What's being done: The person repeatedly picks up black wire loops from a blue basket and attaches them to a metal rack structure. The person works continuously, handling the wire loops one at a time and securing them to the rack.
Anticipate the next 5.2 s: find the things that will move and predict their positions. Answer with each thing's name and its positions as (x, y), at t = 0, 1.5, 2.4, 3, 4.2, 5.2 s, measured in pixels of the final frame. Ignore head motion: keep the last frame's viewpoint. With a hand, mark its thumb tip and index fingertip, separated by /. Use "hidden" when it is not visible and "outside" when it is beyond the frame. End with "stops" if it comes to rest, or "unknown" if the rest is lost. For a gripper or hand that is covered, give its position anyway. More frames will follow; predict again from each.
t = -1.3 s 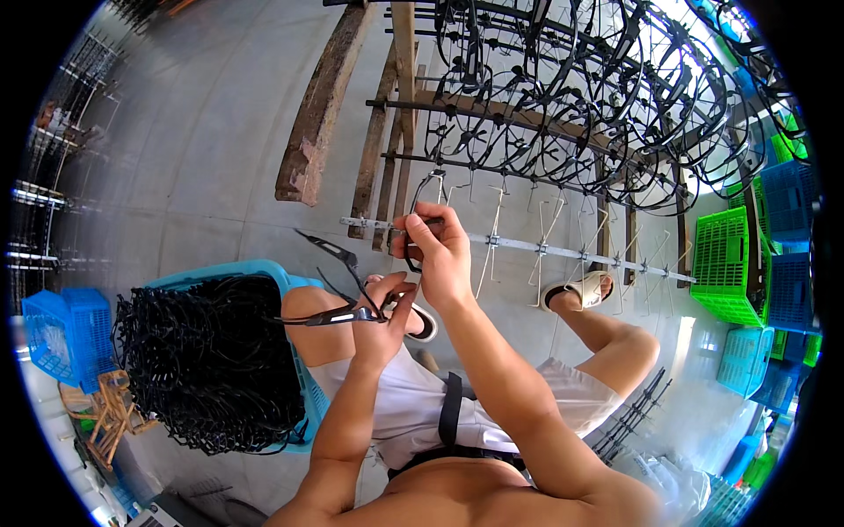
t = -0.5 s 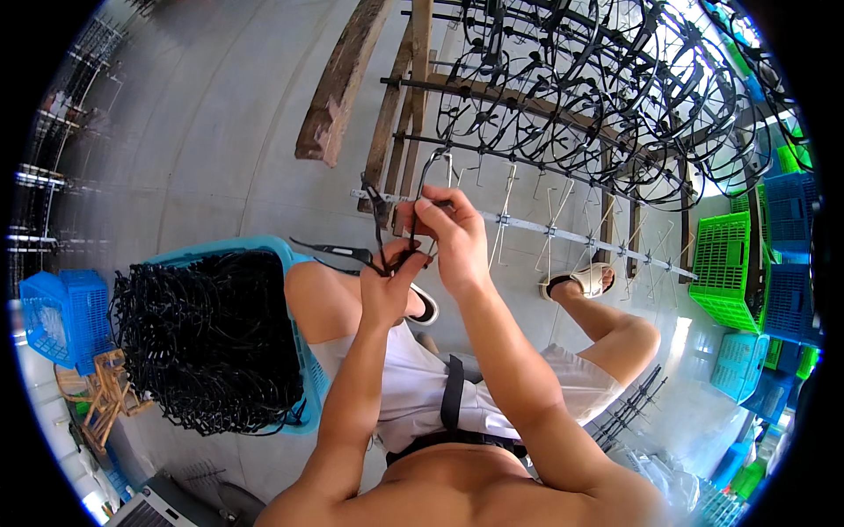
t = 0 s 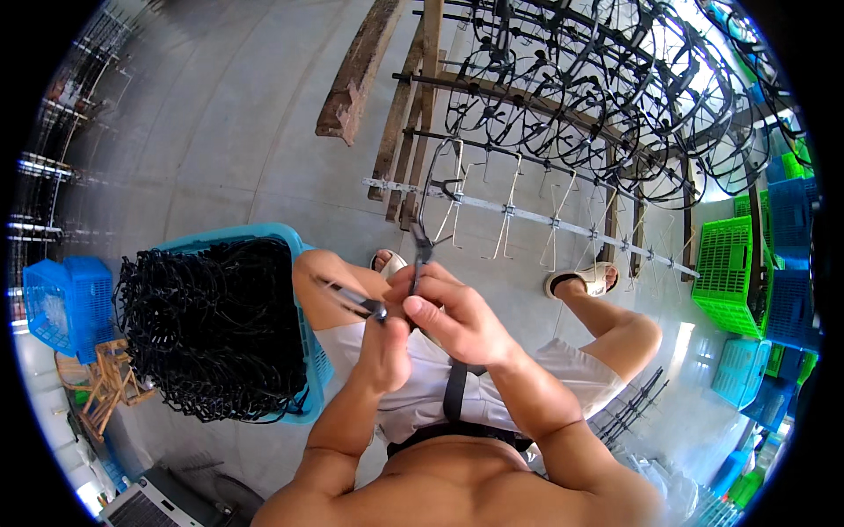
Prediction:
black plastic glasses frame: (421, 257) (479, 201) (476, 212) (480, 214) (485, 223) (485, 223)
black plastic glasses frame: (356, 300) (406, 298) (411, 259) (414, 255) (534, 218) (534, 210)
left hand: (401, 314)/(428, 292) (480, 275)/(475, 256) (478, 269)/(477, 263) (477, 269)/(475, 257) (527, 283)/(526, 275) (523, 282)/(518, 247)
right hand: (410, 312)/(405, 298) (487, 178)/(480, 174) (478, 221)/(471, 205) (507, 168)/(489, 174) (551, 202)/(542, 192) (543, 205)/(538, 192)

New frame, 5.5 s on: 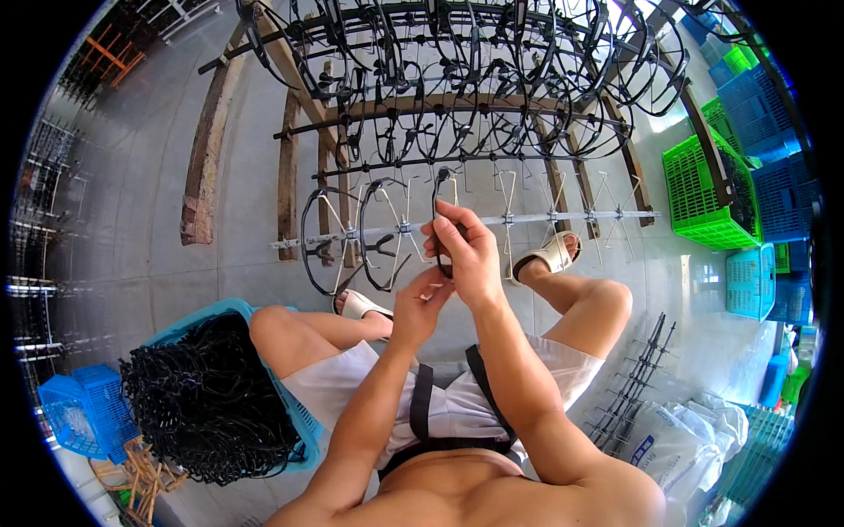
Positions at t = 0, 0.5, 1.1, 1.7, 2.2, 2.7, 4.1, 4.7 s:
black plastic glasses frame: (438, 224) (466, 238) (438, 241) stops
black plastic glasses frame: hidden hidden hidden hidden hidden hidden (546, 309) (495, 217)
bunch of black glasses frames: hidden hidden hidden (228, 376) (190, 421) (273, 439) (388, 436) (385, 338)
left hand: (451, 286)/(448, 269) (468, 291)/(450, 267) (256, 377)/(245, 364) (244, 387)/(232, 376) (218, 433)/(206, 414) (274, 467)/(250, 432) (320, 519)/(326, 510) (455, 303)/(425, 284)
right hand: (439, 221)/(434, 207) (461, 207)/(463, 187) (296, 372)/(283, 359) (218, 357)/(224, 363) (210, 373)/(211, 353) (304, 449)/(291, 414) (615, 304)/(593, 315) (496, 211)/(490, 218)

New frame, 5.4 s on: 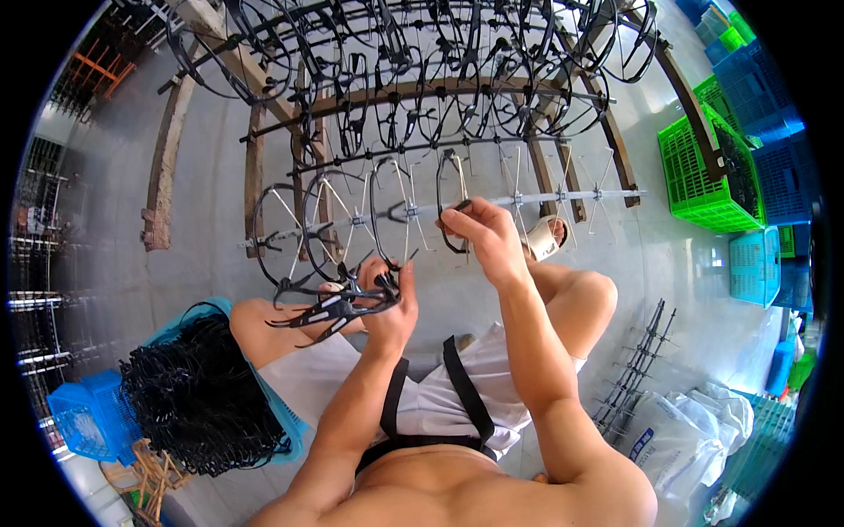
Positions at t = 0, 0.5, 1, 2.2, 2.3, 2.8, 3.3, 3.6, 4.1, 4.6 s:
black plastic glasses frame: hidden hidden hidden (569, 327) (658, 241) (507, 197) (509, 194) (508, 193) (513, 207) (520, 201)
bunch of black glasses frames: (340, 306) (335, 293) (334, 303) (359, 377) (384, 361) (393, 303) (394, 300) (393, 301) (388, 302) (388, 323)
left hand: (406, 264)/(393, 267) (405, 253)/(390, 257) (395, 276)/(380, 259) (425, 353)/(406, 318) (446, 333)/(425, 297) (461, 260)/(445, 253) (465, 258)/(455, 260) (460, 257)/(452, 258) (458, 244)/(449, 247) (453, 292)/(439, 269)
right hand: (450, 212)/(448, 217) (452, 221)/(451, 234) (456, 212)/(465, 209) (602, 297)/(561, 297) (646, 255)/(613, 252) (514, 186)/(503, 200) (514, 189)/(504, 203) (510, 198)/(499, 208) (520, 220)/(512, 232) (519, 230)/(531, 205)

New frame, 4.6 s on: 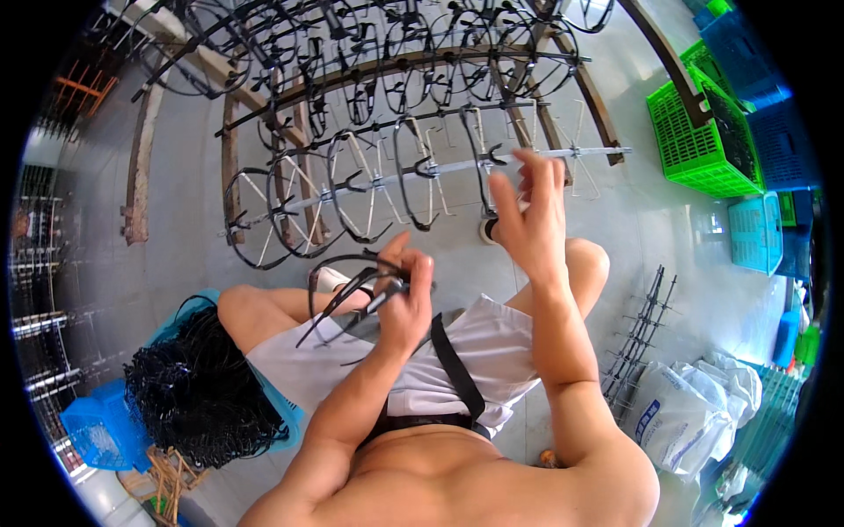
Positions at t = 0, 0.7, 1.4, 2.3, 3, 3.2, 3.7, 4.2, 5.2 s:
black plastic glasses frame: hidden (402, 309) (522, 149) (526, 145) (532, 161) (532, 160) (532, 159) (538, 147) (538, 147)
bunch of black glasses frames: (359, 295) (369, 348) (427, 267) (428, 259) (428, 249) (426, 249) (427, 249) (426, 265) (475, 230)
left hand: (421, 259)/(409, 238) (446, 349)/(463, 336) (495, 223)/(479, 215) (494, 214)/(483, 220) (493, 202)/(480, 211) (493, 208)/(480, 216) (495, 201)/(484, 211) (464, 249)/(466, 217) (544, 206)/(529, 183)
right hand: (484, 189)/(496, 163) (436, 302)/(421, 303) (529, 136)/(521, 146) (534, 132)/(527, 140) (542, 163)/(533, 171) (543, 155)/(534, 164) (542, 161)/(535, 171) (517, 229)/(521, 201) (609, 116)/(587, 113)

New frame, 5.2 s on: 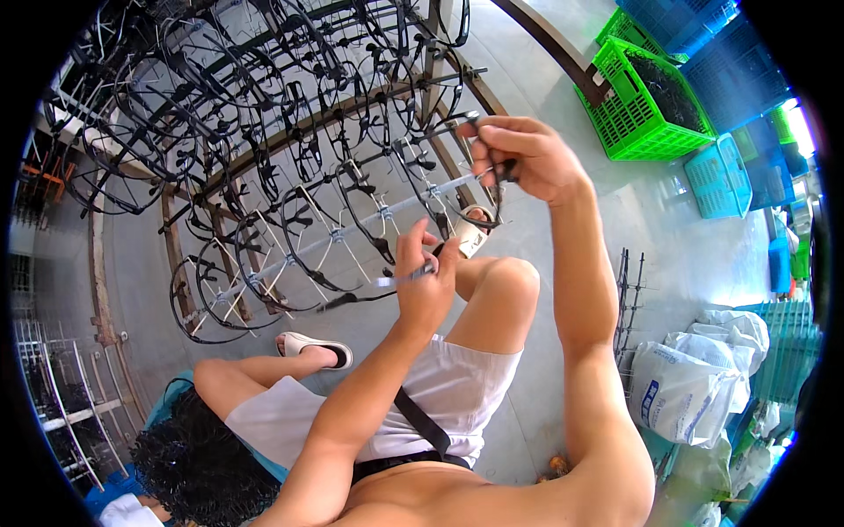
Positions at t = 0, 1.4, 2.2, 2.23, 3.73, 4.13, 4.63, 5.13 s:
black plastic glasses frame: (493, 174) (477, 178) (484, 182) (484, 182) (456, 186) hidden hidden hidden
black plastic glasses frame: hidden hidden hidden hidden (592, 169) (493, 169) stops
left hand: (450, 242)/(430, 223) (453, 230)/(443, 238) (453, 229)/(443, 237) (453, 230)/(443, 237) (449, 265)/(441, 240) (471, 241)/(468, 228) stops
right hand: (487, 131)/(467, 136) (476, 180)/(471, 188) (484, 176)/(479, 184) (484, 176)/(480, 184) (615, 151)/(596, 155) (505, 143)/(492, 159) stops

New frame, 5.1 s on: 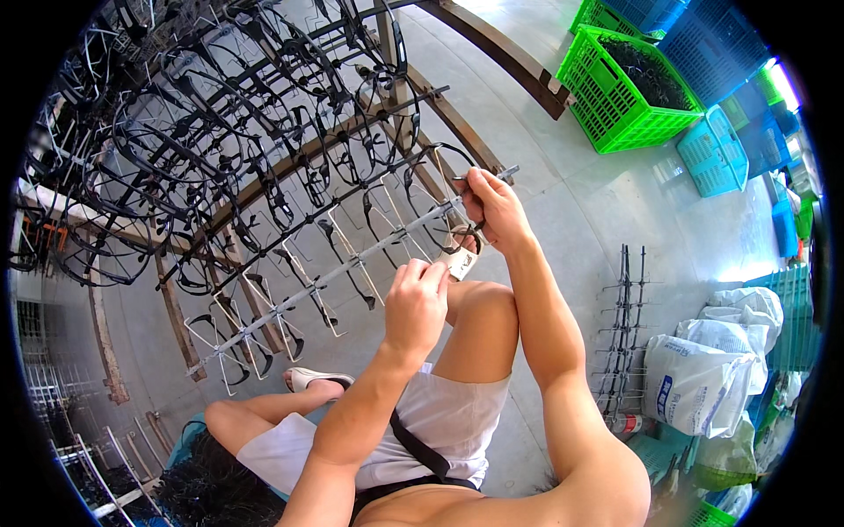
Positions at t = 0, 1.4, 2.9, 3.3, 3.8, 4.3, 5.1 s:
black plastic glasses frame: (470, 191) (486, 182) stops
black plastic glasses frame: hidden hidden (430, 366) (454, 223) (426, 213) (425, 214) (438, 232)
black plastic glasses frame: hidden hidden (244, 453) (325, 381) (321, 385) (320, 385) (302, 369)
left hand: (447, 274)/(445, 268) (230, 457)/(216, 456) (287, 449)/(267, 440) (358, 332)/(349, 317) (351, 331)/(348, 326) (351, 332)/(348, 326) (343, 316)/(338, 309)
right hand: (474, 169)/(459, 186) (333, 362)/(325, 346) (445, 334)/(422, 323) (459, 207)/(457, 200) (423, 187)/(425, 184) (424, 189)/(419, 186) (445, 235)/(446, 216)

